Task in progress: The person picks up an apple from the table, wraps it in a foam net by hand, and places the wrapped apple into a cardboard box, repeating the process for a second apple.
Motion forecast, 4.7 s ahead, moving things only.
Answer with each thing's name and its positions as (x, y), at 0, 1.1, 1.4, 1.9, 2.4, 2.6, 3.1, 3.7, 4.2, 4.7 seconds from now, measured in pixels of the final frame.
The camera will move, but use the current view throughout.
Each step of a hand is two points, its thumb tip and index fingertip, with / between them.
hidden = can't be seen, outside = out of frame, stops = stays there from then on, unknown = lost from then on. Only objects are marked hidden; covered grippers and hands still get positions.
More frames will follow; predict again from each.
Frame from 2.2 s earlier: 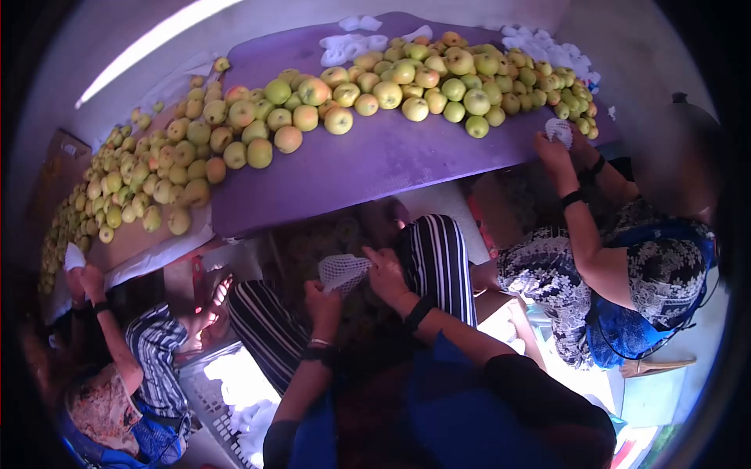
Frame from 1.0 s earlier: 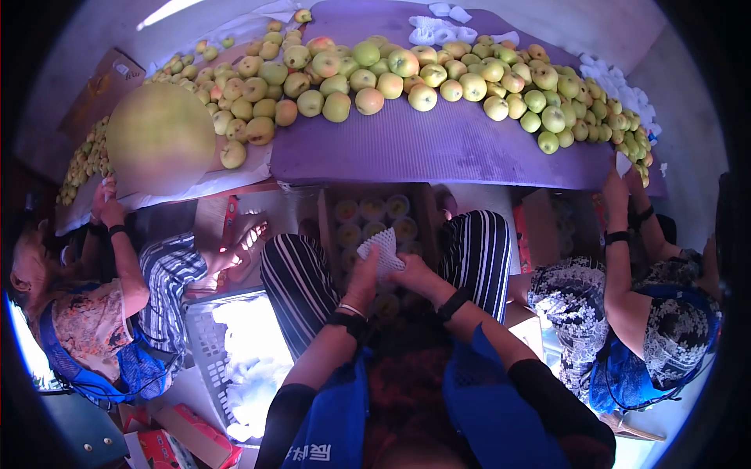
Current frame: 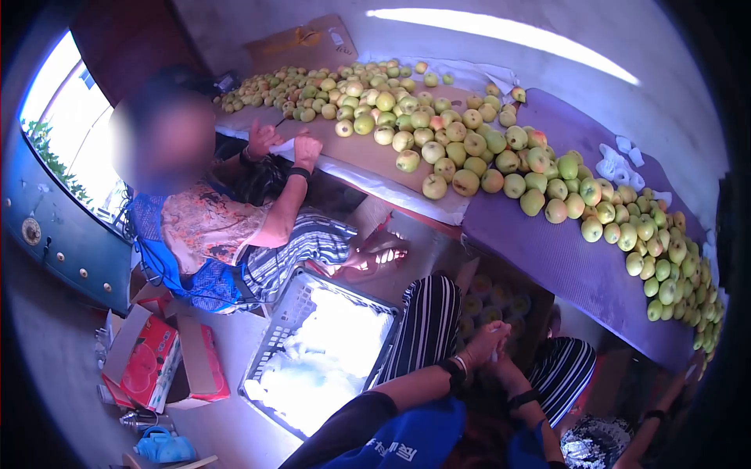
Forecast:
white foam net sleeve: (500, 345) hidden hidden (505, 342) (498, 347) (496, 347) (503, 332) stops
yellow-green apple: (645, 228) (645, 228) (645, 228) (645, 228) (645, 228) (645, 228) (645, 228) (645, 228) (645, 225) (636, 264)
left hand: (508, 327)/(509, 332) (517, 338)/(504, 351) (521, 340)/(508, 353) (503, 311)/(511, 315) (501, 342)/(508, 336) (499, 341)/(501, 339) (493, 323)/(495, 323) (496, 322)/(498, 322) (504, 323)/(505, 324) (498, 325)/(501, 325)
right hand: (479, 364)/(481, 348) (473, 345)/(475, 342) (477, 344)/(479, 342) (487, 343)/(493, 338) (481, 354)/(488, 351) (485, 355)/(489, 355) (562, 322)/(574, 309) (646, 239)/(657, 216) (642, 232)/(652, 215) (651, 270)/(638, 252)

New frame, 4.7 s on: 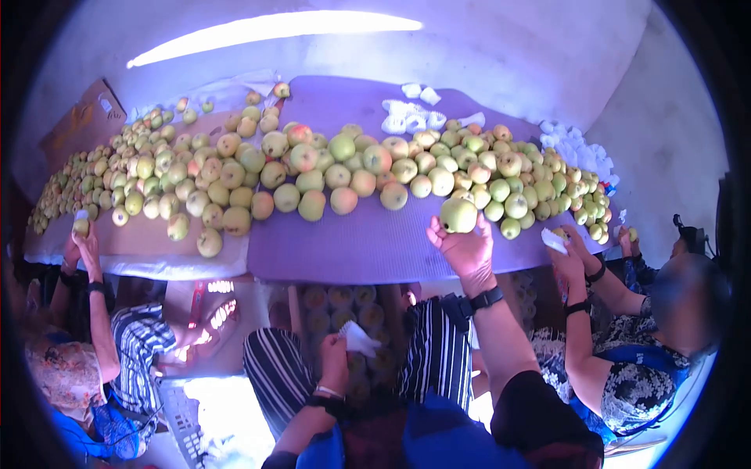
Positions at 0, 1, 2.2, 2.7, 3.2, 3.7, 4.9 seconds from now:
white foam net sleeve: (358, 340) (341, 337) (358, 340) (347, 342) (350, 345) (356, 339) (346, 345)
yellow-green apple: (458, 216) (353, 348) (362, 347) (351, 347) (350, 343) (355, 343) (346, 347)
left hand: (343, 337)/(346, 336) (342, 345)/(336, 345) (349, 347)/(349, 346) (356, 349)/(347, 336) (347, 345)/(339, 333) stops
right hand: (480, 217)/(455, 203) (370, 344)/(350, 340) (354, 358)/(360, 339) (358, 362)/(354, 335) (368, 337)/(366, 332) (356, 357)/(356, 327) (360, 350)/(360, 337)

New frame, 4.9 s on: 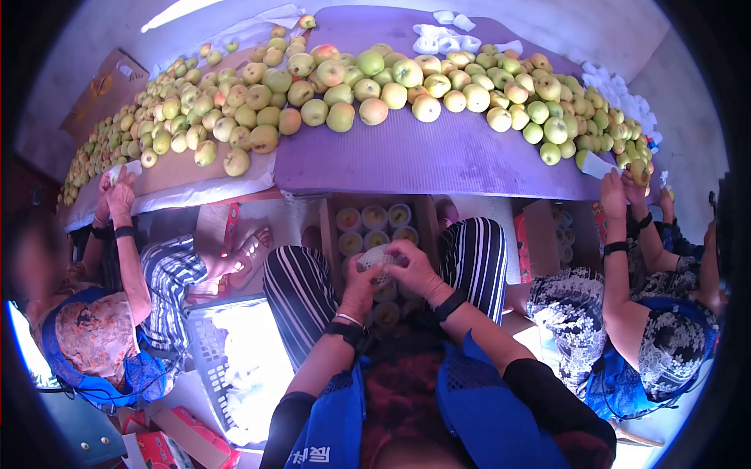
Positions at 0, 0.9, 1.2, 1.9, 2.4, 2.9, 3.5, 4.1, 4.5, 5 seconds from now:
white foam net sleeve: (375, 260) (382, 255) (390, 258) (382, 258) (376, 248) (377, 261) (390, 268) (373, 263) (380, 286) (385, 297)
yellow-green apple: (375, 263) (376, 258) (381, 262) (380, 263) (376, 252) (376, 261) (390, 269) (369, 261) (382, 286) (386, 297)
left hand: (378, 262)/(368, 252) (370, 260)/(364, 246) (378, 263)/(372, 246) (380, 258)/(378, 248) (359, 253)/(372, 242) (352, 254)/(369, 241) (364, 250)/(384, 245) (351, 254)/(368, 243) (365, 259)/(386, 261) (365, 255)/(389, 271)
right hand: (389, 265)/(390, 251) (408, 243)/(405, 244) (406, 244)/(404, 241) (394, 255)/(390, 243) (375, 274)/(373, 267) (402, 258)/(405, 252) (403, 243)/(399, 249) (401, 254)/(398, 251) (397, 276)/(388, 258) (392, 299)/(374, 280)

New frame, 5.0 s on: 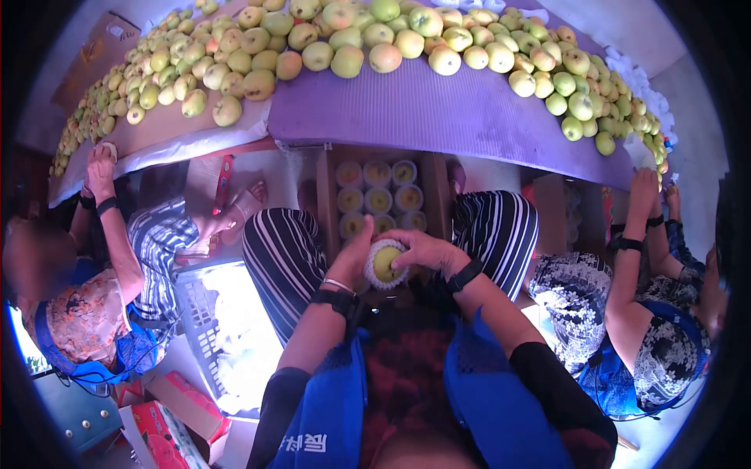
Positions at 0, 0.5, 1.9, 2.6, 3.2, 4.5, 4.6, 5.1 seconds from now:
white foam net sleeve: (386, 264) (388, 253) (384, 280) stops
yellow-green apple: (387, 264) (389, 253) (384, 280) stops
left hand: (366, 216)/(392, 235) (283, 206)/(314, 201) (269, 195)/(305, 182) (292, 197)/(324, 188) (301, 208)/(330, 201) (259, 319)/(255, 315) (270, 316)/(261, 313) (248, 331)/(244, 332)
right hand: (395, 268)/(375, 244) (392, 254)/(393, 238) (390, 280)/(387, 268) (435, 307)/(428, 304) (515, 311)/(509, 310) (393, 255)/(390, 255) (398, 253)/(394, 253) (399, 253)/(397, 255)

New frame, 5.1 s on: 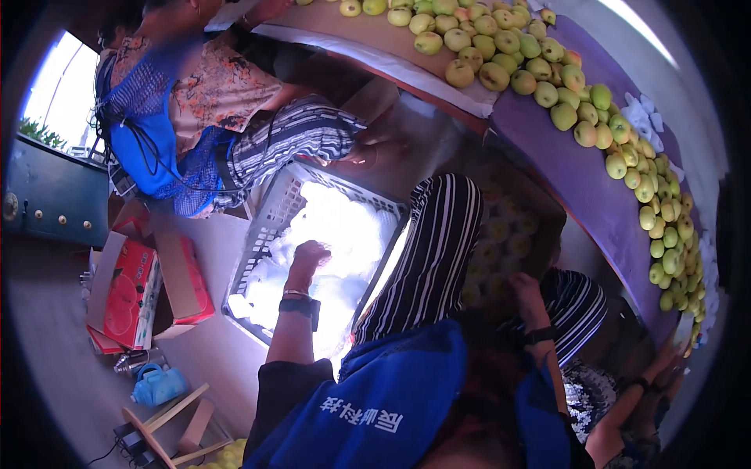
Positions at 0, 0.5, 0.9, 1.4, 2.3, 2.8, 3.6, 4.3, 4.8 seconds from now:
white foam net sleeve: (325, 253) (544, 198) (551, 248) (532, 249) (520, 253) (514, 252) (514, 252) (514, 253) (522, 247)
left hand: (328, 253)/(323, 251) (530, 236)/(533, 222) (541, 265)/(540, 258) (519, 223)/(516, 223) (527, 243)/(529, 245) (525, 249)/(526, 244) (543, 248)/(532, 263) (590, 206)/(571, 228) unknown
right hand: (510, 278)/(506, 279) (539, 273)/(533, 263) (545, 265)/(543, 253) (545, 261)/(542, 253) (509, 274)/(514, 250) (496, 275)/(498, 268) (484, 265)/(486, 267) (496, 252)/(496, 251) (503, 251)/(505, 255)

